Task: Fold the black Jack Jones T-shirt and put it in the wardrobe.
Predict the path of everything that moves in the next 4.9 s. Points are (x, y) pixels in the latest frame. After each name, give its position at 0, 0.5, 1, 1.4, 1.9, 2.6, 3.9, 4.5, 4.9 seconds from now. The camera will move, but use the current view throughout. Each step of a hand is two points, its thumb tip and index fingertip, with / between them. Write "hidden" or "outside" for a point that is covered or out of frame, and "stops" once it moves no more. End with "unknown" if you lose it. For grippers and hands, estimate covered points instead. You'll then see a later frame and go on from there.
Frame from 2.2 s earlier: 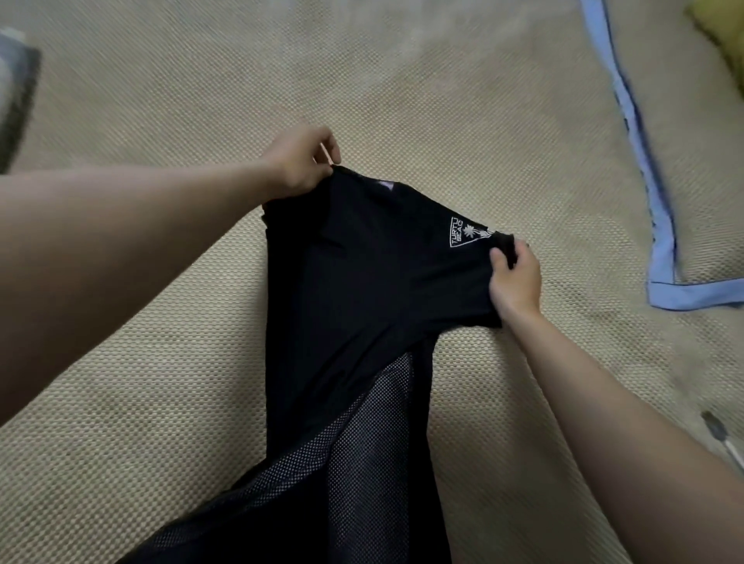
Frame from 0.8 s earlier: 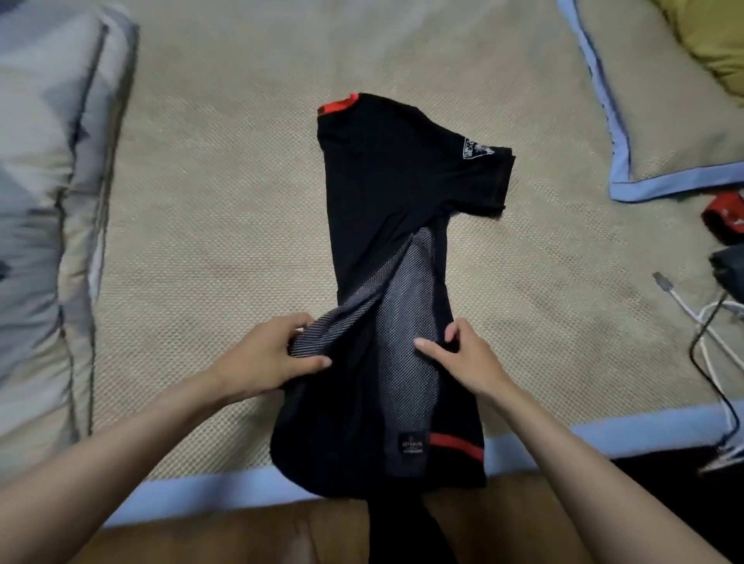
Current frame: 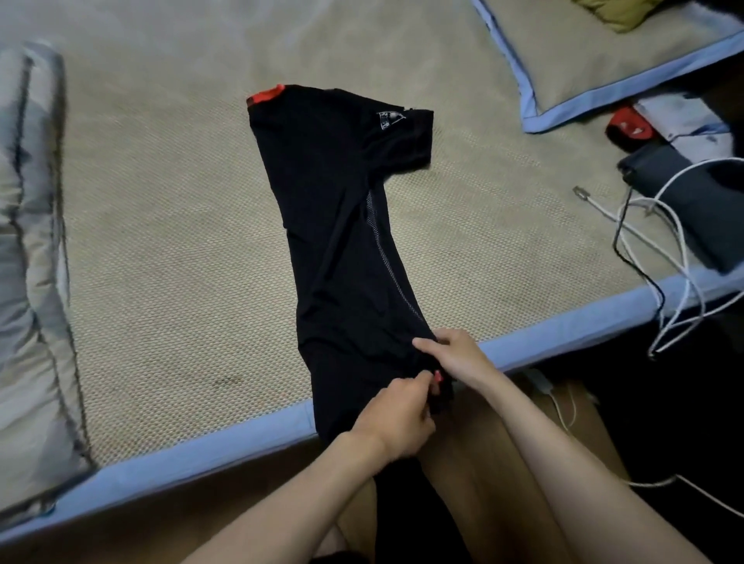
black T-shirt with orange trim: (343, 256) (349, 257) (355, 254) (352, 218) (349, 203) (343, 207) (345, 222) (341, 206) (341, 220)
left hand: (427, 418)/(433, 397) (326, 412)/(319, 411) (363, 209)/(359, 205) (364, 123)/(359, 101) (345, 82)/(345, 86) (383, 82)/(379, 85) (367, 140)/(357, 118) (300, 97)/(296, 90) (283, 114)/(279, 121)
right hand: (414, 343)/(420, 359) (424, 367)/(458, 378) (415, 344)/(436, 356) (395, 284)/(420, 293) (388, 247)/(397, 261) (421, 132)/(425, 143) (407, 129)/(430, 135) (360, 111)/(359, 90) (334, 116)/(345, 128)

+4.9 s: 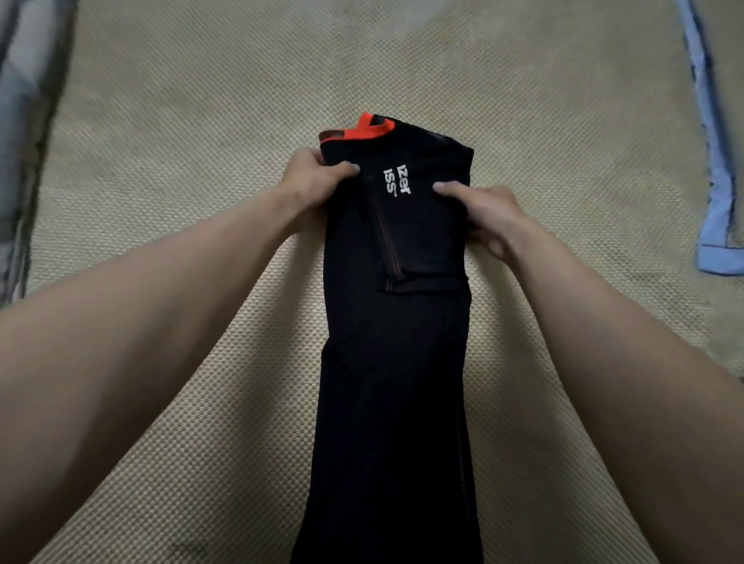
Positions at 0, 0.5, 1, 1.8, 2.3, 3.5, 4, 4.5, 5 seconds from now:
black T-shirt with orange trim: (395, 337) (396, 240) (386, 374) (387, 455) (383, 455) hidden hidden hidden hidden
left hand: (358, 165)/(349, 168) outside (282, 489)/(280, 484) (321, 426)/(329, 406) (383, 444)/(383, 385) unknown
right hand: (431, 190)/(440, 204) (470, 52)/(486, 8) (491, 436)/(452, 426) (454, 398)/(461, 379) (382, 436)/(405, 378) unknown

